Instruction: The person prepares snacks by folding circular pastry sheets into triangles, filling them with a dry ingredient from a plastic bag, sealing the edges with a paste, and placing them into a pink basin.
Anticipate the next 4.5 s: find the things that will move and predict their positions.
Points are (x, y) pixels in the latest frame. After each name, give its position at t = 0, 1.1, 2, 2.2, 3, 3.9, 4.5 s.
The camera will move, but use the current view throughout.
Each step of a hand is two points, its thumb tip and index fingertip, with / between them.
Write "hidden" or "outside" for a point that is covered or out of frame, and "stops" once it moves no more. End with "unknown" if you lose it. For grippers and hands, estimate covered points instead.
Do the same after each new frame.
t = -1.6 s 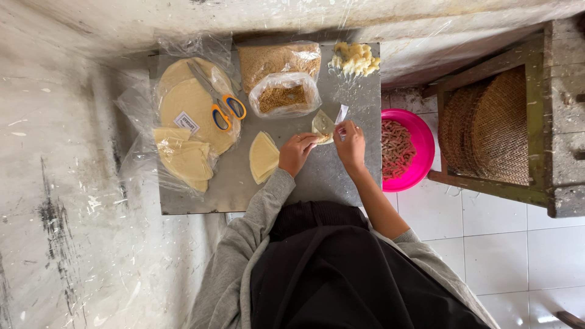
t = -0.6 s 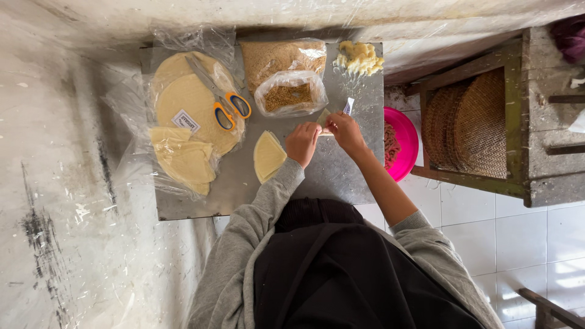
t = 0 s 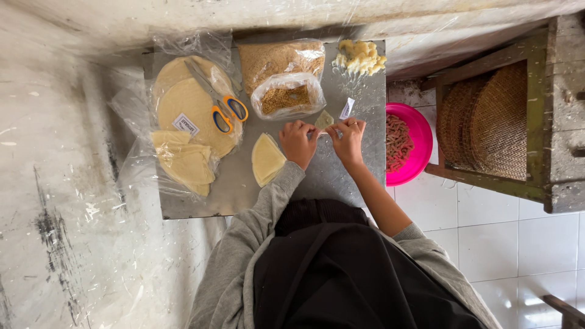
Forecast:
triangular pastry sheet: (324, 125) (325, 121) (328, 113) (326, 113) (402, 145) hidden hidden
triangular pastry sheet: hidden hidden hidden hidden (269, 158) (323, 136) (324, 132)
left hand: (320, 130)/(314, 131) (320, 126)/(319, 124) (321, 114)/(321, 111) (319, 120)/(314, 111) (285, 170)/(279, 171) (309, 138)/(302, 139) (313, 134)/(308, 133)
right hand: (328, 130)/(331, 128) (332, 128)/(333, 123) (337, 117)/(334, 109) (336, 118)/(333, 106) (407, 134)/(406, 130) (354, 96)/(340, 91) (348, 133)/(330, 117)

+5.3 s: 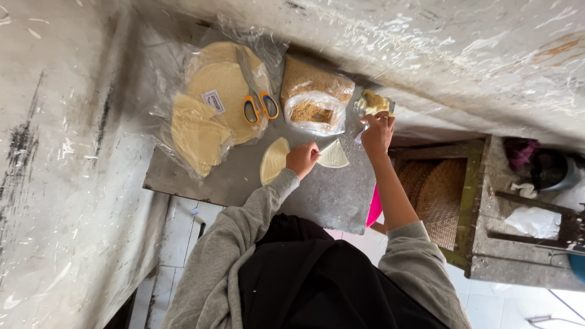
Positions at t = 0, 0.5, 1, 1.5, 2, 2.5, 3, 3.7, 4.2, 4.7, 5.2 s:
small white paper scoop: (359, 136) (359, 136) (359, 136) (359, 136) (359, 136) (359, 136) (340, 124) (325, 123) (340, 160) (351, 157) (354, 138)
right hand: (368, 129)/(361, 120) (350, 152)/(344, 144) (351, 167)/(344, 144) (352, 166)/(339, 140) (351, 172)/(342, 162) (373, 134)/(372, 126) (343, 128)/(343, 126) (325, 126)/(326, 122) (343, 162)/(344, 161) (360, 157)/(356, 153) (337, 161)/(344, 160)

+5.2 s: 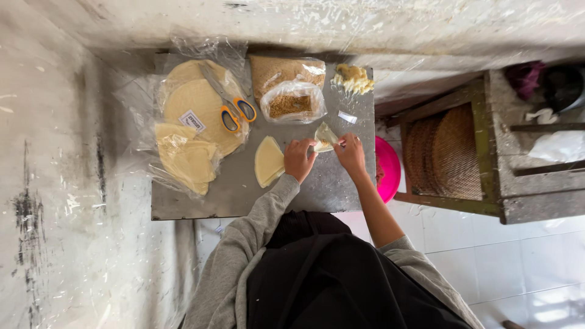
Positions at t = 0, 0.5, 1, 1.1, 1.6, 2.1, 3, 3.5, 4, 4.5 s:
left hand: (317, 154)/(315, 144) (319, 148)/(318, 145) (316, 140)/(311, 136) (313, 139)/(312, 139) (319, 138)/(314, 138) (317, 139)/(317, 135) (318, 148)/(313, 147) (322, 141)/(316, 142) (322, 133)/(318, 129) (303, 149)/(299, 143)
right hand: (336, 144)/(343, 141) (329, 143)/(330, 132) (317, 140)/(326, 131) (318, 141)/(323, 134) (326, 141)/(327, 137) (329, 137)/(330, 133) (327, 150)/(331, 146) (331, 144)/(333, 142) (331, 136)/(335, 130) (326, 147)/(328, 141)

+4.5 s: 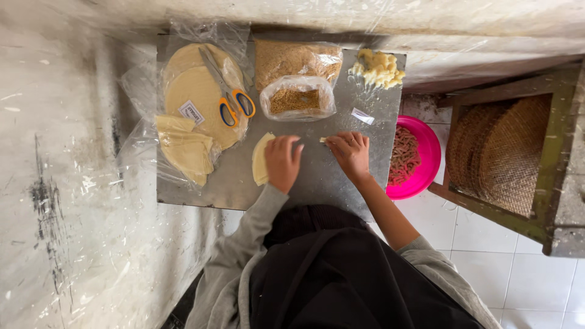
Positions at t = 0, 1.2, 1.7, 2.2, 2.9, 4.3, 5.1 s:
left hand: (301, 146)/(296, 139) (315, 151)/(303, 147) (311, 147)/(304, 150) (313, 147)/(305, 149) stops
right hand: (330, 144)/(332, 139) (378, 95)/(361, 70) (352, 130)/(345, 122) (344, 150)/(333, 131) (383, 106)/(374, 82) (387, 118)/(378, 91) (376, 108)/(359, 86)

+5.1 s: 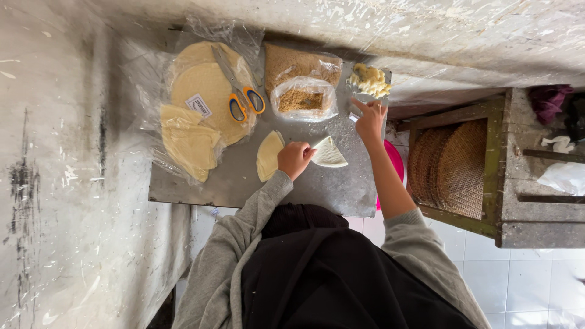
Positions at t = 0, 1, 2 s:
right hand: (367, 119)/(353, 99) (349, 170)/(339, 146) (345, 165)/(333, 138)

